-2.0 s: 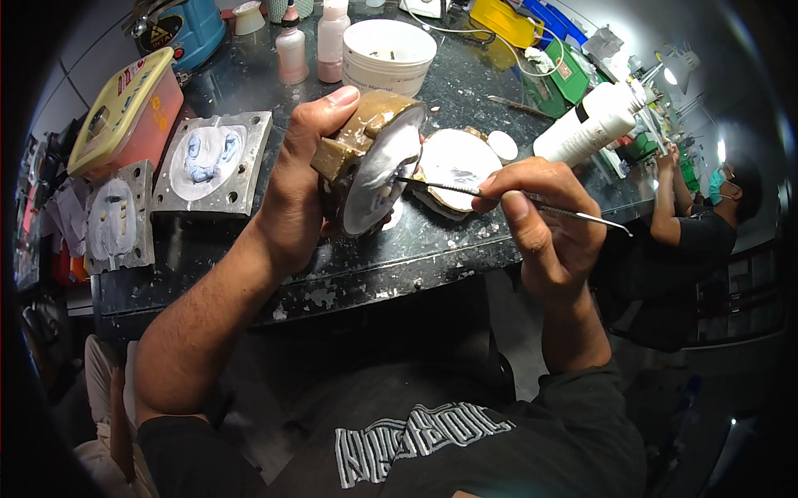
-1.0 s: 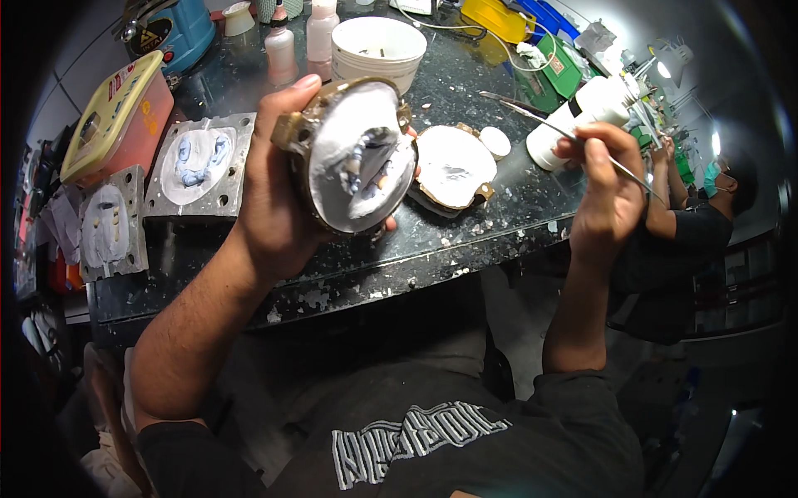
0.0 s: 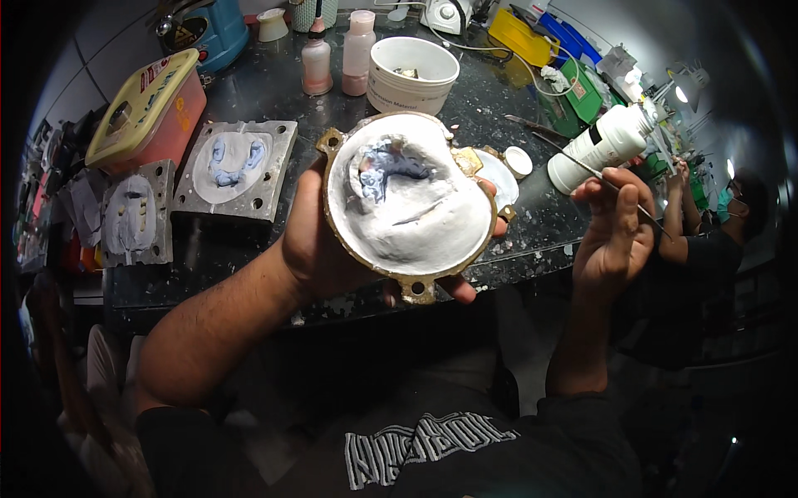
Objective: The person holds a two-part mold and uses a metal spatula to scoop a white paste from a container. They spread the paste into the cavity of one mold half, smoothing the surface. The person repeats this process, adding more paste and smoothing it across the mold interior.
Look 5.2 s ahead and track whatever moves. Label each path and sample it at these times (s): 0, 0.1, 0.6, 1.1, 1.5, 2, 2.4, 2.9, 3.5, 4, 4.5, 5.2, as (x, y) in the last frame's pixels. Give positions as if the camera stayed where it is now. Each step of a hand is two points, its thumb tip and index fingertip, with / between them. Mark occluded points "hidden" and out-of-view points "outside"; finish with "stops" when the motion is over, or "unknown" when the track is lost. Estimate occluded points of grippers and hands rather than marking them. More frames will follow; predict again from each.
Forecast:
brass mold half with white plaster: (409, 197) (410, 197) (411, 202) (412, 203) (412, 204) (412, 204) (413, 204) (421, 199) (395, 184) (389, 188) (398, 196) (399, 196)
thin metal spatula: (607, 183) (587, 195) (537, 189) (518, 182) (520, 184) (525, 186) (522, 187) (616, 161) (558, 181) (561, 180) (532, 212) (504, 216)
left hand: (349, 122)/(463, 142) (345, 127)/(461, 149) (322, 136)/(434, 158) (332, 129)/(446, 156) (339, 130)/(444, 159) (332, 128)/(442, 159) (330, 121)/(438, 152) (358, 124)/(449, 149) (331, 108)/(452, 156) (332, 120)/(423, 155) (341, 122)/(431, 167) (346, 122)/(439, 170)
right hand: (637, 197)/(609, 173) (639, 217)/(600, 188) (591, 194)/(522, 168) (583, 182)/(522, 168) (589, 186)/(526, 166) (578, 186)/(537, 160) (572, 181)/(531, 162) (650, 174)/(627, 152) (557, 178)/(549, 173) (565, 176)/(551, 170) (528, 226)/(522, 197) (495, 225)/(486, 199)

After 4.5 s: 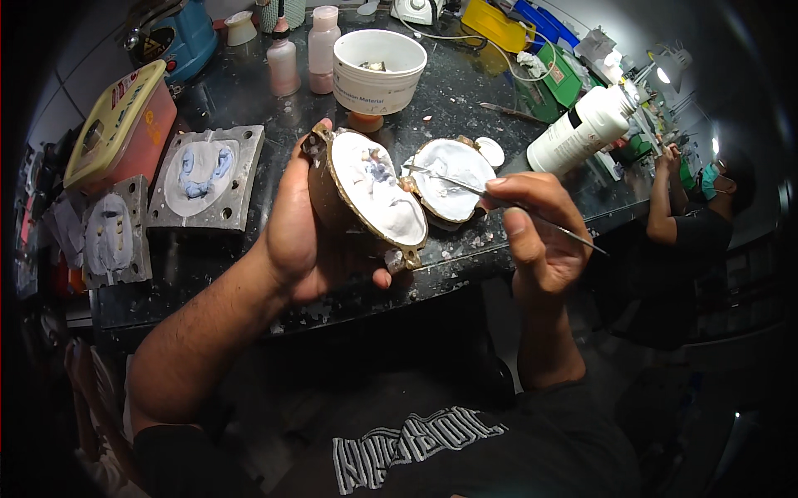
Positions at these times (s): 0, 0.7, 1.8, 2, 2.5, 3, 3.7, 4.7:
brass mold half with white plaster: (369, 194) (370, 194) (349, 185) (348, 175) (342, 177) (357, 204) stops
thin metal spatula: (510, 203) (480, 209) (543, 171) (543, 172) (556, 167) (493, 154) (484, 148) (483, 149)
left hand: (306, 122)/(401, 162) (310, 122)/(410, 165) (289, 123)/(402, 167) (288, 122)/(399, 167) (317, 109)/(384, 158) (344, 125)/(397, 199) (352, 133)/(402, 204) (344, 134)/(396, 207)
right hand: (507, 218)/(498, 188) (471, 219)/(459, 193) (544, 163)/(532, 162) (540, 166)/(527, 164) (569, 167)/(550, 154) (503, 152)/(477, 150) (494, 140)/(476, 142) (500, 144)/(483, 139)

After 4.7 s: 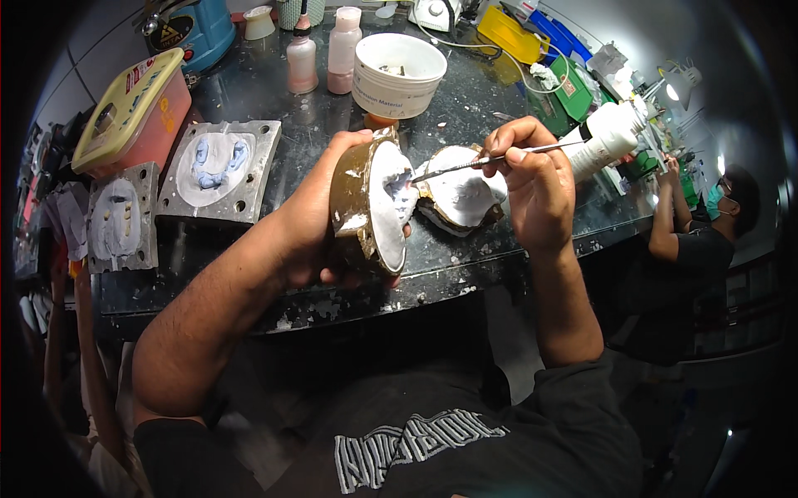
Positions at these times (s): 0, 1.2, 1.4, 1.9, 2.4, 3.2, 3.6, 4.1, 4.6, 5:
brass mold half with white plaster: (373, 205) (383, 187) (385, 184) (376, 188) (363, 171) (372, 186) (372, 185) (333, 159) (290, 118) (322, 145)
thin metal spatula: (497, 158) (572, 211) (570, 212) (560, 182) (569, 200) (493, 251) (496, 254) (596, 214) (559, 177) (555, 181)
left hand: (363, 135)/(410, 210) (337, 131)/(434, 173) (337, 127)/(428, 165) (336, 119)/(430, 147) (297, 92)/(418, 115) (253, 114)/(411, 132) (242, 121)/(415, 135) (246, 116)/(382, 102) (213, 97)/(345, 58) (244, 104)/(382, 93)
right hand: (514, 154)/(499, 148) (594, 219)/(575, 203) (594, 219)/(575, 201) (554, 175)/(545, 171) (587, 206)/(573, 188) (522, 261)/(501, 247) (526, 262)/(506, 249) (621, 220)/(592, 196) (553, 165)/(541, 163) (547, 170)/(536, 171)

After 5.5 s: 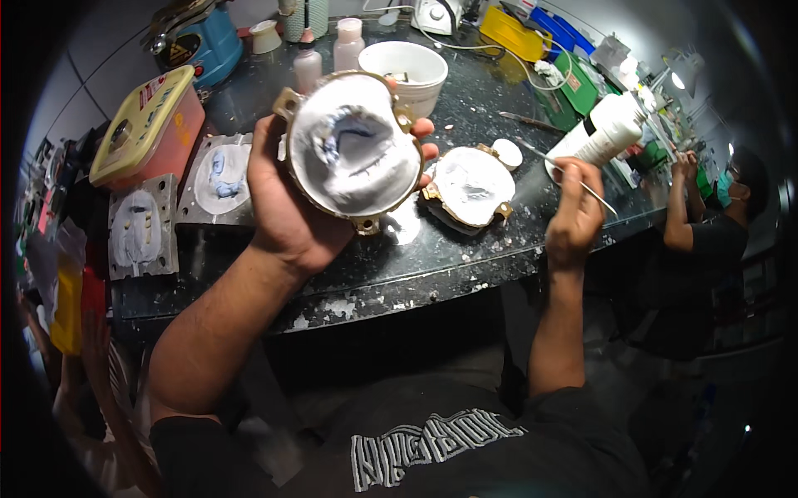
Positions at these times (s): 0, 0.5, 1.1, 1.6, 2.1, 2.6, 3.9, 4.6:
brass mold half with white plaster: (353, 147) (370, 172) (385, 183) (393, 181) (392, 182) (369, 171) (384, 179) (387, 180)
thin metal spatula: (569, 173) (516, 220) (515, 218) (512, 241) (512, 242) (560, 180) (507, 239) (519, 245)
left hand: (272, 96)/(393, 91) (302, 104)/(432, 118) (334, 121)/(448, 136) (340, 123)/(433, 141) (334, 123)/(425, 141) (294, 109)/(392, 119) (321, 118)/(422, 130) (332, 121)/(422, 132)
right hand: (573, 171)/(558, 164) (547, 226)/(517, 216) (530, 226)/(504, 214) (505, 253)/(486, 239) (510, 260)/(494, 239) (553, 171)/(542, 165) (512, 248)/(488, 232) (511, 257)/(491, 240)

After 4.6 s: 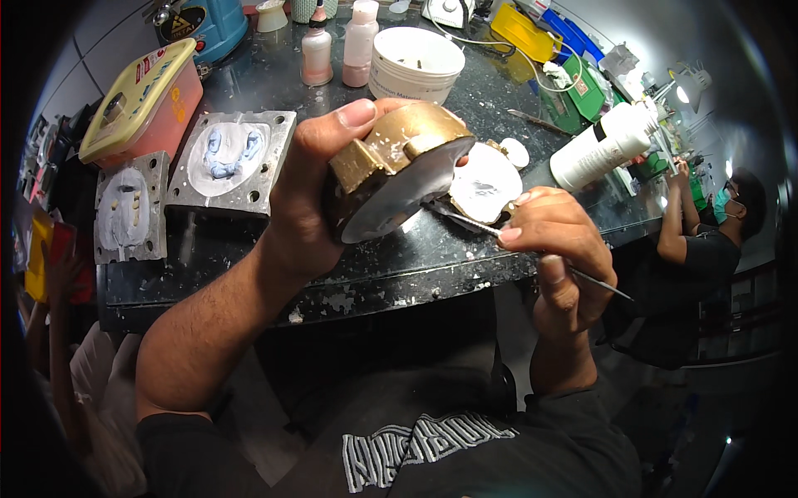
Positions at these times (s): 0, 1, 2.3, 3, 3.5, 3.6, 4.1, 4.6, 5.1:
brass mold half with white plaster: (400, 171) (398, 171) (400, 188) (406, 191) (407, 193) (407, 192) (398, 184) (377, 157) (387, 159)
thin metal spatula: (534, 248) (564, 186) (544, 178) (550, 178) (546, 174) (548, 172) (592, 157) (563, 170) (566, 192)
left hand: (349, 102)/(439, 123) (346, 93)/(457, 132) (351, 115)/(463, 179) (300, 125)/(428, 151) (318, 128)/(415, 142) (321, 138)/(408, 131) (318, 115)/(447, 154) (321, 94)/(425, 122) (359, 124)/(380, 97)
right hand: (524, 259)/(506, 240) (562, 176)/(548, 171) (552, 191)/(539, 168) (554, 188)/(541, 170) (552, 187)/(537, 165) (554, 188)/(537, 163) (597, 163)/(584, 143) (555, 164)/(545, 160) (586, 197)/(569, 181)

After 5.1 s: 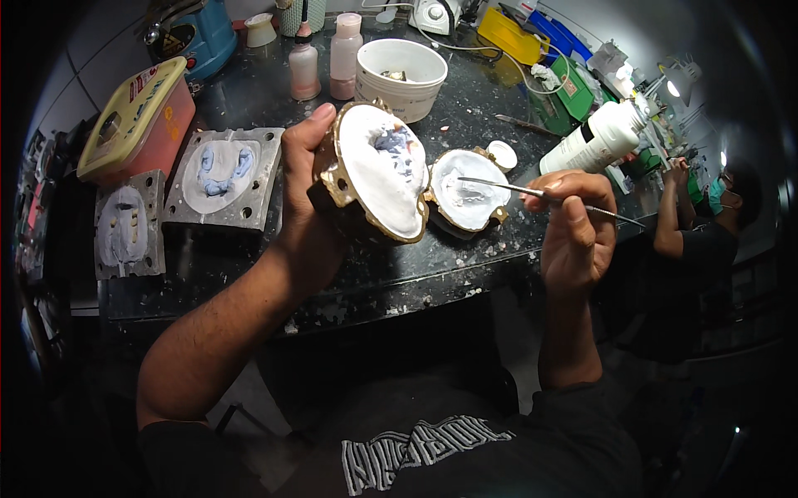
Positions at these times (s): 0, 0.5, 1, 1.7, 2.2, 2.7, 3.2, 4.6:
brass mold half with white plaster: (374, 172) (389, 182) (394, 188) (395, 195) (390, 193) (391, 195) (387, 192) (390, 213)
thin metal spatula: (554, 197) (537, 166) (539, 163) (525, 165) (528, 169) (531, 172) (567, 150) (558, 206)
left hand: (343, 140)/(365, 111) (334, 110)/(409, 144) (347, 115)/(419, 161) (345, 116)/(416, 153) (333, 125)/(396, 136) (342, 125)/(402, 137) (337, 133)/(392, 133) (321, 114)/(417, 144)
right hand: (574, 200)/(557, 185) (543, 171)/(527, 155) (544, 165)/(527, 155) (549, 166)/(528, 153) (553, 176)/(536, 158) (553, 177)/(537, 162) (589, 154)/(571, 144) (573, 221)/(552, 196)

